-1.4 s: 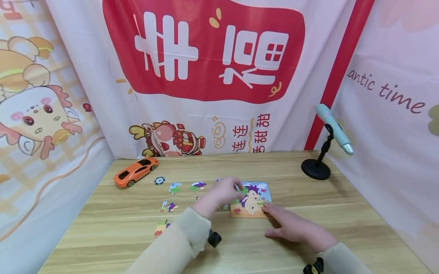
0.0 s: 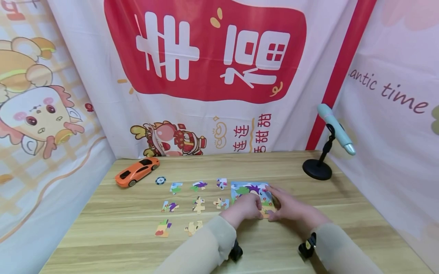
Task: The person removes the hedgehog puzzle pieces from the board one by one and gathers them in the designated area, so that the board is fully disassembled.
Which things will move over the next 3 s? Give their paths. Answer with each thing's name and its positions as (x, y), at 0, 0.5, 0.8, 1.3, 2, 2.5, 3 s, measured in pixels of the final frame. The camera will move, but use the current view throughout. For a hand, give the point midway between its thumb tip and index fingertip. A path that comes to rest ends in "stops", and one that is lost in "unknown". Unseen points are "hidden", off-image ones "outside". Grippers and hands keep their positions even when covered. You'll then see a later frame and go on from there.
orange and green corner puzzle piece: (267, 212) (266, 211) (267, 211) (262, 211) (228, 215) (221, 224) hidden
left hand: (258, 213) (258, 213) (258, 212) (254, 209) (219, 214) (213, 226) unknown

